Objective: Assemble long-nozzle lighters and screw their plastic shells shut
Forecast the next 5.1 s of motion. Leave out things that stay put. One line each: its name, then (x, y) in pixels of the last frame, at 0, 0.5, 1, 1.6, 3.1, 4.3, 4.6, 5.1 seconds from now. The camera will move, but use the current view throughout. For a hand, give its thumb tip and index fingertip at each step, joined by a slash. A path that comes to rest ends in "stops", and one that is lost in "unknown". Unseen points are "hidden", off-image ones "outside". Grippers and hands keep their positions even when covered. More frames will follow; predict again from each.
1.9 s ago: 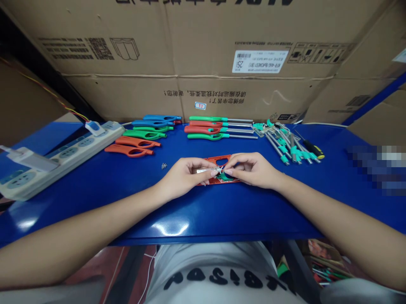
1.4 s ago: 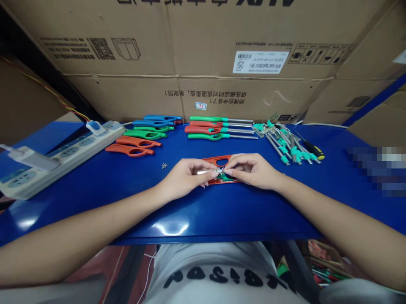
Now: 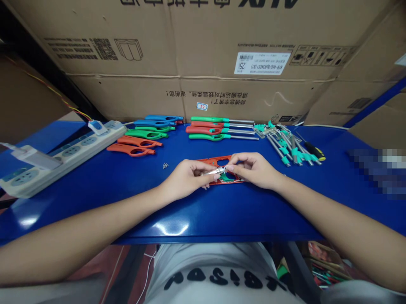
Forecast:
left hand: (220, 177)/(222, 174) (222, 179)/(223, 181) (223, 177)/(224, 176) (224, 178)/(223, 180) (222, 176)/(223, 173) (222, 176)/(224, 171) (224, 176)/(224, 177) (217, 179)/(214, 176)
right hand: (225, 169)/(228, 172) (224, 173)/(228, 176) (225, 165)/(229, 173) (223, 167)/(229, 175) (226, 161)/(231, 169) (223, 167)/(228, 172) (222, 168)/(227, 174) (227, 158)/(228, 167)

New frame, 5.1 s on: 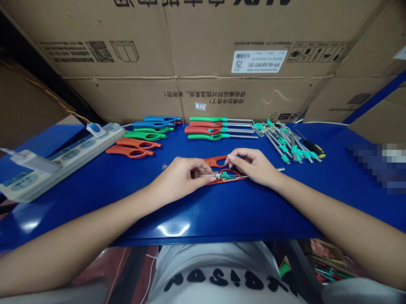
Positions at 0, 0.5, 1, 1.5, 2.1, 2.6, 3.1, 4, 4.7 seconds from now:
left hand: (217, 178)/(214, 176) (215, 181)/(216, 181) (214, 182)/(217, 182) (214, 183)/(216, 182) (214, 182)/(214, 183) (214, 182)/(214, 182) (212, 181)/(213, 183) (212, 181)/(214, 181) (207, 182)/(209, 179)
right hand: (226, 158)/(228, 166) (226, 159)/(227, 166) (222, 176)/(221, 174) (221, 177)/(222, 174) (221, 178)/(222, 175) (220, 185)/(222, 177) (231, 184)/(233, 179) (237, 180)/(234, 180) (241, 180)/(236, 181)

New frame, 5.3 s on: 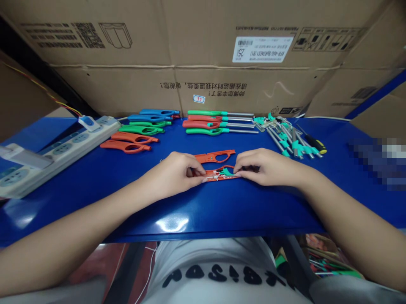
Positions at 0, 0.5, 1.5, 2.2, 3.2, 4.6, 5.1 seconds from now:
orange half-shell cover: (211, 157) (211, 157) (211, 157) (211, 157) (218, 153) (220, 172) (220, 167)
left hand: (205, 178)/(207, 177) (206, 178)/(206, 177) (206, 180)/(208, 177) (206, 180)/(209, 176) (202, 160)/(208, 150) (206, 180)/(211, 171) (211, 172)/(209, 169)
right hand: (237, 175)/(235, 178) (239, 176)/(236, 179) (239, 175)/(235, 179) (238, 158)/(227, 159) (235, 150)/(238, 150) (234, 180)/(225, 167) (234, 174)/(229, 173)

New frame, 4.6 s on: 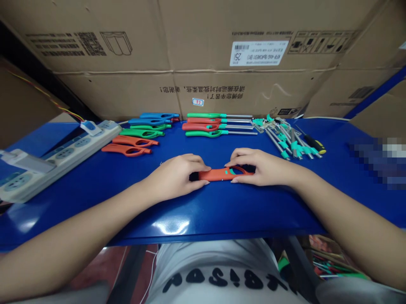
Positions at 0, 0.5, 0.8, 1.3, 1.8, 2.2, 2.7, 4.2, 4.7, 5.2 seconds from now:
orange lighter body with long metal nozzle: (225, 177) (223, 171) (223, 169) (221, 170) (217, 172) (219, 169) (220, 166) (216, 172) (220, 169) (219, 171)
orange half-shell cover: (219, 174) (219, 169) (219, 167) (216, 169) (213, 171) (216, 169) (218, 166) (212, 171) stops
left hand: (206, 182)/(211, 173) (210, 174)/(209, 171) (210, 173)/(206, 171) (211, 177)/(214, 164) (214, 180)/(211, 178) (213, 175)/(212, 172) (211, 173)/(210, 167) (210, 176)/(199, 181) (212, 177)/(217, 166) (212, 178)/(213, 170)
right hand: (233, 181)/(224, 169) (233, 176)/(229, 175) (234, 174)/(233, 172) (233, 165)/(236, 170) (231, 172)/(222, 172) (225, 172)/(222, 169) (230, 164)/(232, 166) (225, 177)/(228, 174) (234, 171)/(236, 169) (231, 172)/(236, 173)

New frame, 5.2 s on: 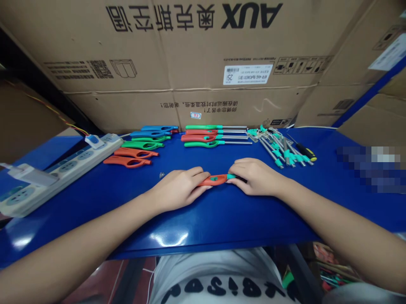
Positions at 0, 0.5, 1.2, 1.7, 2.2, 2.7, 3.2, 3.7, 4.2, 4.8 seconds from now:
orange lighter body with long metal nozzle: (217, 180) (220, 178) (225, 176) (231, 182) (224, 187) (229, 185) (232, 183) stops
orange half-shell cover: (213, 180) (214, 178) (218, 176) (225, 183) (221, 187) (225, 185) (228, 183) stops
black and yellow screwdriver: (306, 152) (306, 152) (307, 153) (278, 120) (192, 166) (202, 154) (239, 134) (237, 137) (236, 137) (226, 147)
tiny metal screw: hidden hidden hidden hidden hidden (171, 157) (207, 164) (205, 170) (206, 170) (210, 185)
left hand: (210, 187)/(211, 179) (210, 185)/(212, 168) (205, 182)/(206, 173) (212, 191)/(212, 184) (210, 195)/(215, 186) (213, 195)/(218, 185) (214, 181)/(214, 167) (208, 174)/(208, 173) (208, 174)/(210, 173) (214, 189)/(214, 191)
right hand: (228, 181)/(233, 181) (235, 177)/(240, 175) (293, 149)/(303, 147) (276, 120)/(272, 122) (190, 166)/(190, 170) (201, 154)/(200, 154) (242, 113)/(240, 131) (238, 115)/(235, 134) (237, 117)/(235, 135) (218, 151)/(217, 147)

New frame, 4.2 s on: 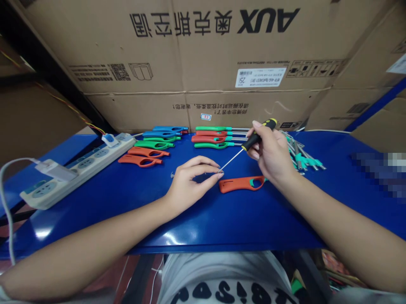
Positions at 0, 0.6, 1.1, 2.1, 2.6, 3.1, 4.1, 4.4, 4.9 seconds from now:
orange lighter body with long metal nozzle: (246, 184) (246, 183) (236, 184) (242, 184) (242, 184) (236, 184) stops
black and yellow screwdriver: (253, 139) (248, 149) (236, 158) (246, 144) (249, 145) (242, 149) stops
tiny metal screw: (220, 171) (224, 186) (227, 196) (224, 183) stops
left hand: (221, 174)/(223, 174) (226, 190)/(226, 192) (228, 198)/(227, 200) (227, 189)/(226, 184) (229, 188)/(229, 187) (228, 197)/(230, 178) (227, 193)/(232, 182) stops
right hand: (253, 119)/(250, 136) (236, 152)/(233, 148) (230, 170)/(217, 136) (235, 156)/(240, 119) (233, 157)/(243, 119) (229, 161)/(233, 130) stops

